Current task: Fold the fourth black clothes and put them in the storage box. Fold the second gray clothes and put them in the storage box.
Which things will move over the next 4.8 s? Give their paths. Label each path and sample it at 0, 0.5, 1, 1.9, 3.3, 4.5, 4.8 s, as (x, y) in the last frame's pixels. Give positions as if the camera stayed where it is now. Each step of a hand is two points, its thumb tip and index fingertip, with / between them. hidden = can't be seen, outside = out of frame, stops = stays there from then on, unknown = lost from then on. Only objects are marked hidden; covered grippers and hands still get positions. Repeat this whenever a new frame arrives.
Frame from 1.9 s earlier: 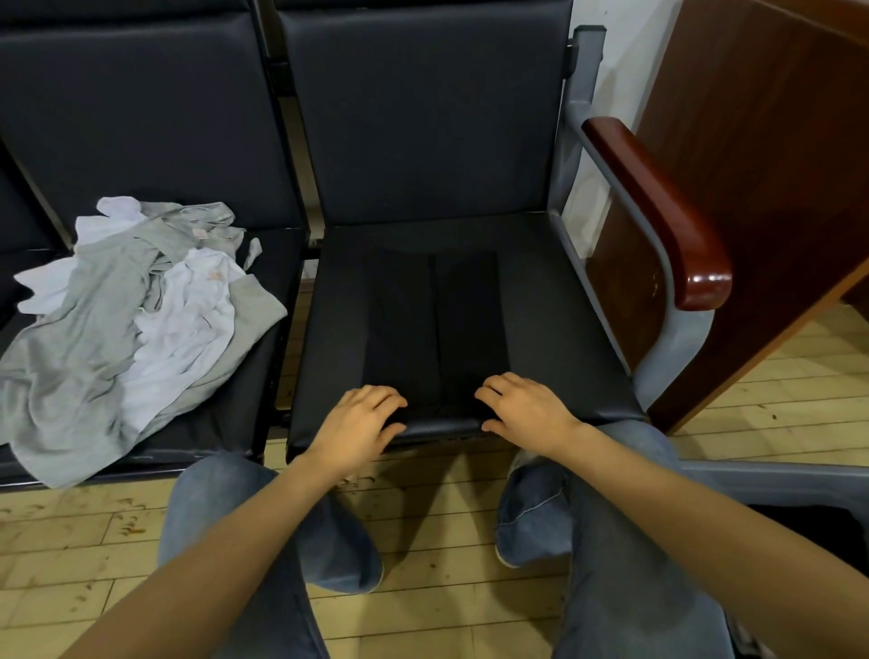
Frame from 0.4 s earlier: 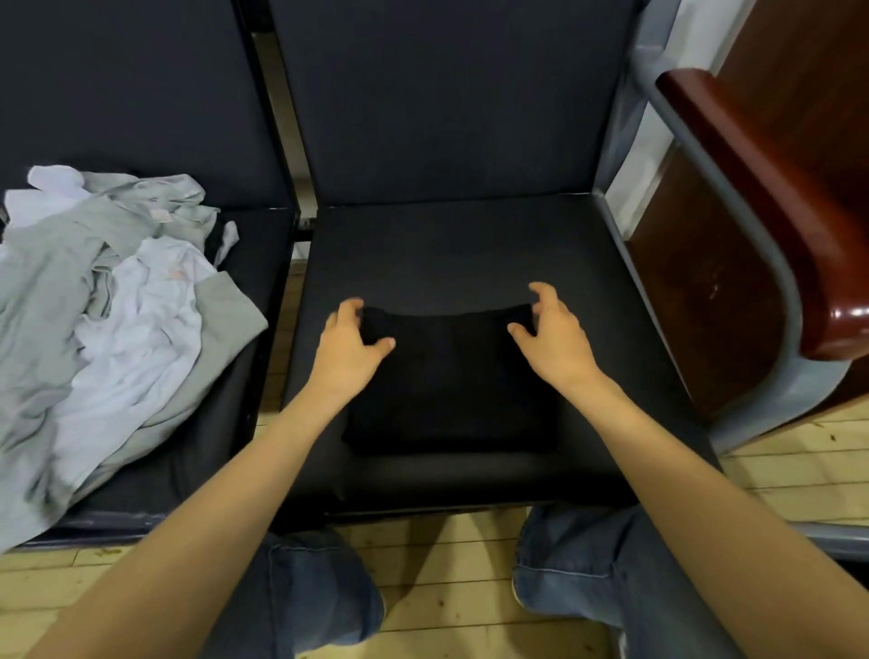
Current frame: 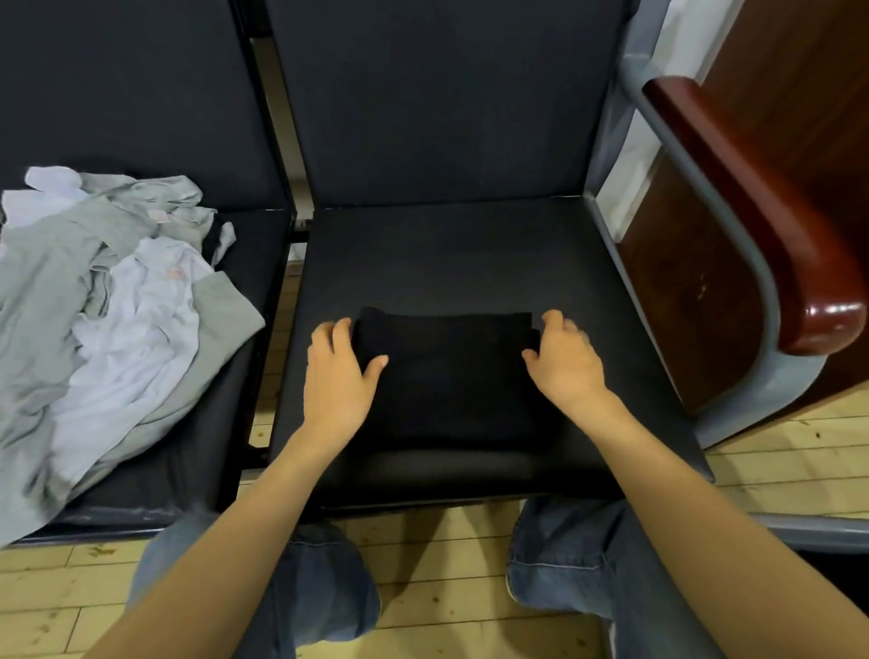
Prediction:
black garment: (448, 380) (442, 381) (447, 381) outside outside hidden hidden
left hand: (380, 352)/(347, 315) (421, 355)/(405, 319) (385, 364)/(345, 360) (862, 403)/outside outside (196, 369)/(188, 337) (114, 395)/(89, 371)
right hand: (531, 349)/(547, 314) (460, 352)/(475, 314) (507, 359)/(549, 354) outside outside (348, 346)/(331, 287) (209, 336)/(212, 289)

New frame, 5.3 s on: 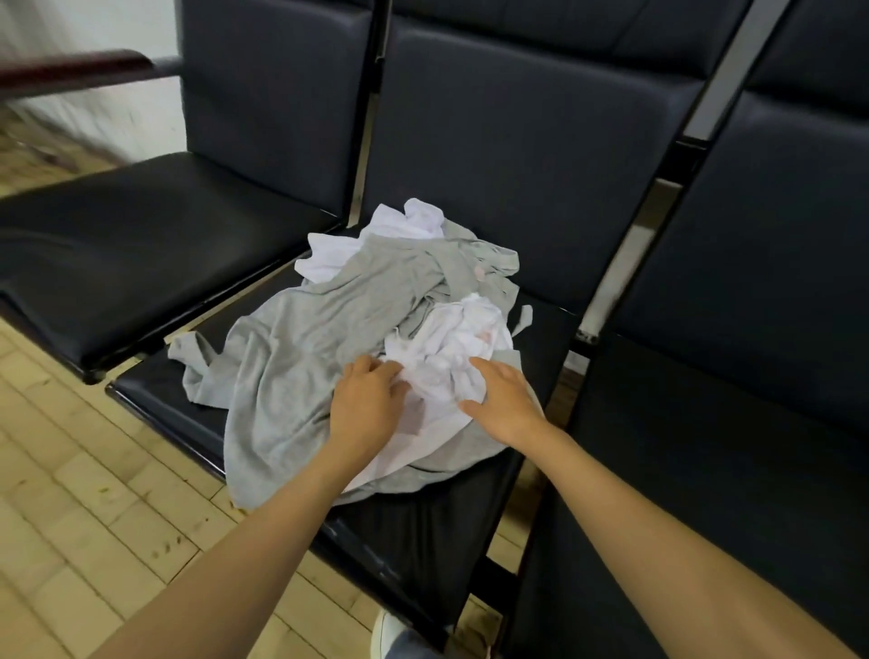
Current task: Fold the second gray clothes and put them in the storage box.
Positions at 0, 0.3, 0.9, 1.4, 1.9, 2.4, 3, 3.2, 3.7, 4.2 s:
gray tank top: (326, 333) (326, 333) (340, 319) (421, 375) (784, 544) (811, 641) (810, 600) (809, 603) outside outside
left hand: (402, 376)/(395, 366) (416, 393)/(434, 379) (325, 353)/(313, 377) (455, 454)/(448, 460) (838, 616)/(839, 580) (691, 591)/(668, 573) (691, 618)/(680, 571) outside/(665, 636) outside outside
right hand: (461, 396)/(473, 350) (469, 388)/(457, 347) (437, 365)/(432, 357) (487, 343)/(491, 337) outside outside outside outside outside outside

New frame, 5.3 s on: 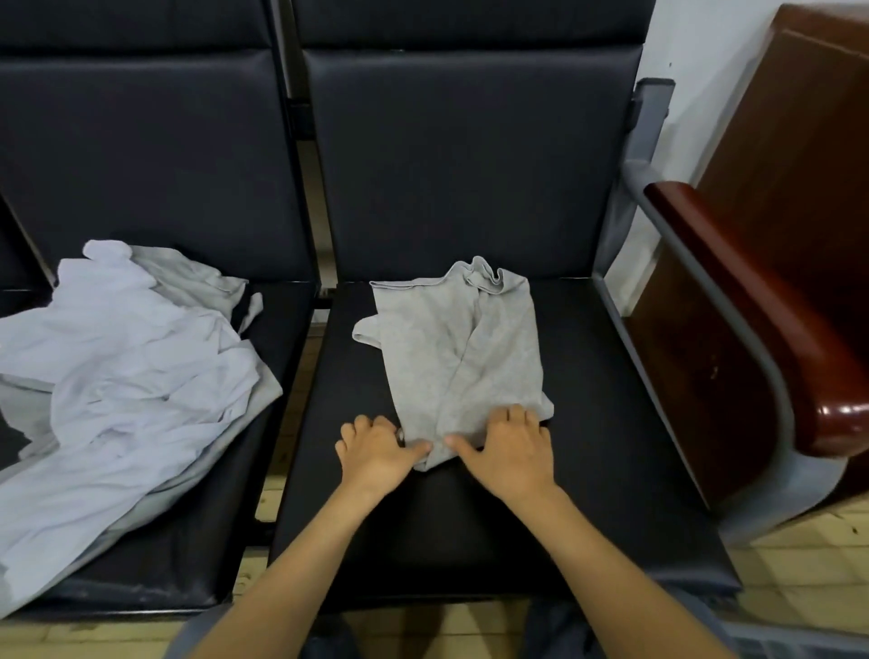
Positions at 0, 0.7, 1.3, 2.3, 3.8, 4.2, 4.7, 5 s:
gray tank top: (459, 356) (458, 360) (466, 359) (415, 389) (459, 392) (460, 393) (450, 421) (444, 425)
left hand: (430, 437)/(399, 433) (385, 400)/(380, 362) (387, 357)/(378, 335) (378, 429)/(368, 441) (343, 407)/(323, 400) (465, 516)/(461, 474) (418, 464)/(423, 454) (411, 505)/(397, 439)
right hand: (452, 432)/(496, 412) (510, 406)/(513, 386) (417, 354)/(435, 334) (448, 353)/(439, 348) (592, 390)/(619, 369) (505, 464)/(517, 431) (523, 430)/(515, 454) (501, 467)/(500, 465)

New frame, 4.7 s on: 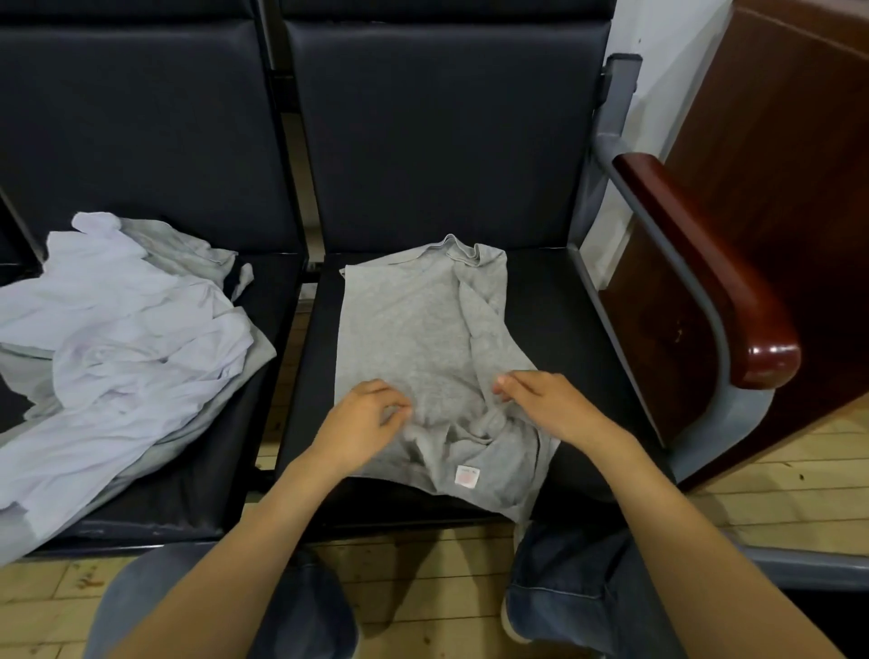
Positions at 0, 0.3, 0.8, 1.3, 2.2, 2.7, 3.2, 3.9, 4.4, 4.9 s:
gray tank top: (432, 370) (427, 375) (431, 401) (440, 405) (458, 418) (444, 418) (443, 413) (446, 400) (439, 392) (437, 384)
left hand: (403, 408)/(408, 401) (399, 445)/(384, 391) (421, 477)/(393, 400) (406, 376)/(401, 348) (420, 341)/(410, 317) (385, 306)/(377, 294) (411, 336)/(406, 328) (424, 318)/(412, 294) (404, 353)/(392, 325) (406, 329)/(396, 304)
right hand: (498, 375)/(491, 397) (477, 406)/(478, 409) (533, 413)/(560, 398) (482, 382)/(495, 381) (579, 333)/(597, 321) (515, 318)/(526, 303) (502, 319)/(505, 310) (483, 373)/(496, 343) (475, 321)/(480, 298) (487, 350)/(483, 327)

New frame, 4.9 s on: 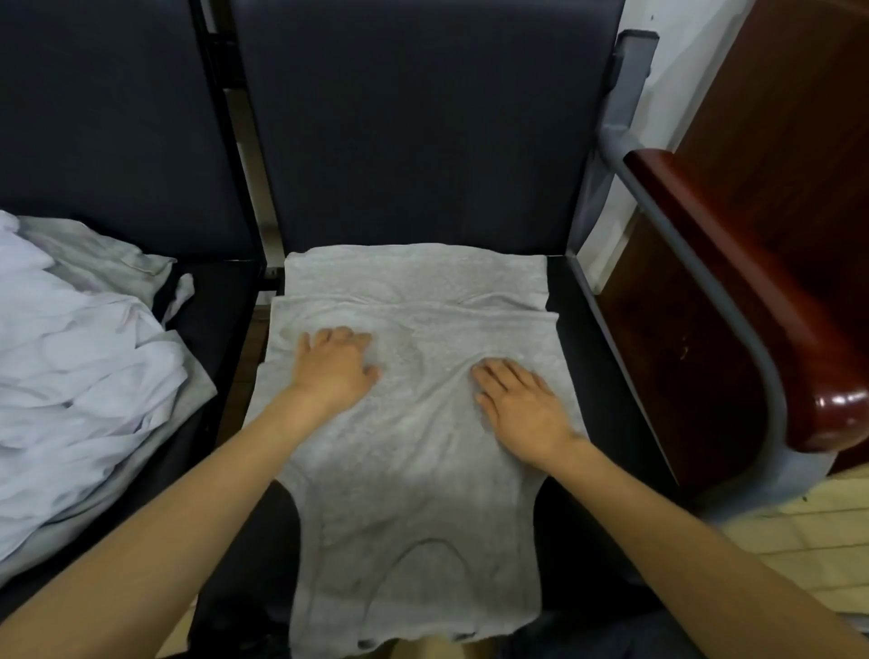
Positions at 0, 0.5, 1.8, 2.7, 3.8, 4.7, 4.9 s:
gray tank top: (418, 428) (422, 404) (422, 408) outside (423, 416) (423, 410) (418, 416)
left hand: (380, 361)/(368, 328) (392, 416)/(384, 374) (318, 565)/(338, 535) outside (341, 284)/(345, 284) (251, 496)/(247, 482) (250, 474)/(249, 486)
right hand: (479, 388)/(473, 356) (462, 437)/(474, 432) (526, 616)/(511, 574) outside (480, 282)/(476, 279) (586, 469)/(604, 469) (594, 451)/(602, 467)

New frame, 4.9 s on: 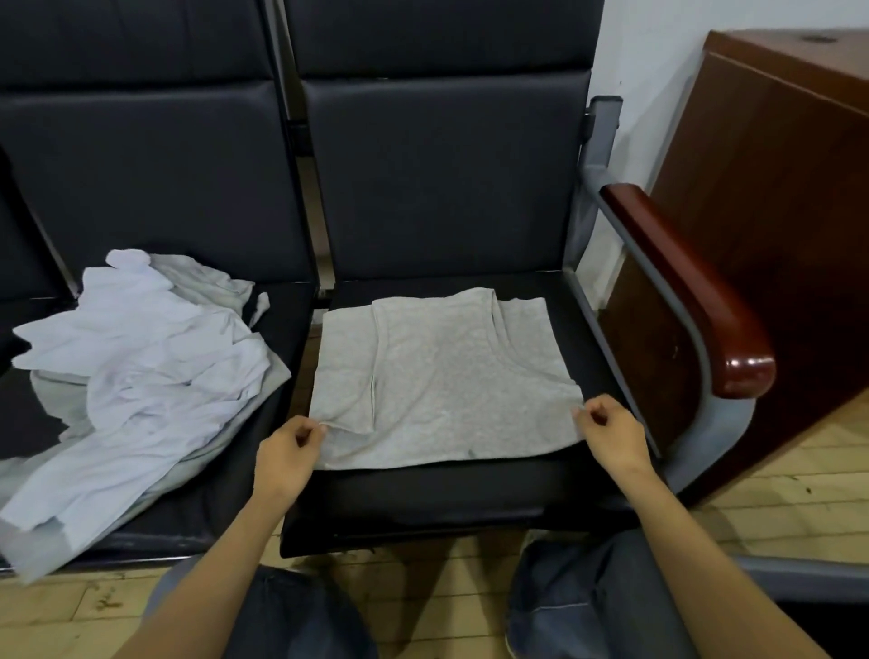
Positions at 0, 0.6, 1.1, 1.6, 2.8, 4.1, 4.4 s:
gray tank top: (441, 383) (450, 398) (444, 397) (448, 394) (459, 395) (474, 400) (467, 392)
left hand: (323, 424)/(321, 435) (336, 452)/(333, 422) (384, 458)/(384, 441) (329, 425)/(307, 402) (425, 430)/(430, 417) (605, 489)/(588, 477) (543, 452)/(530, 465)
right hand: (575, 409)/(582, 421) (568, 412)/(584, 405) (566, 415)/(566, 391) (392, 383)/(391, 375) (424, 299)/(430, 311) (540, 325)/(538, 324) (531, 305)/(523, 300)

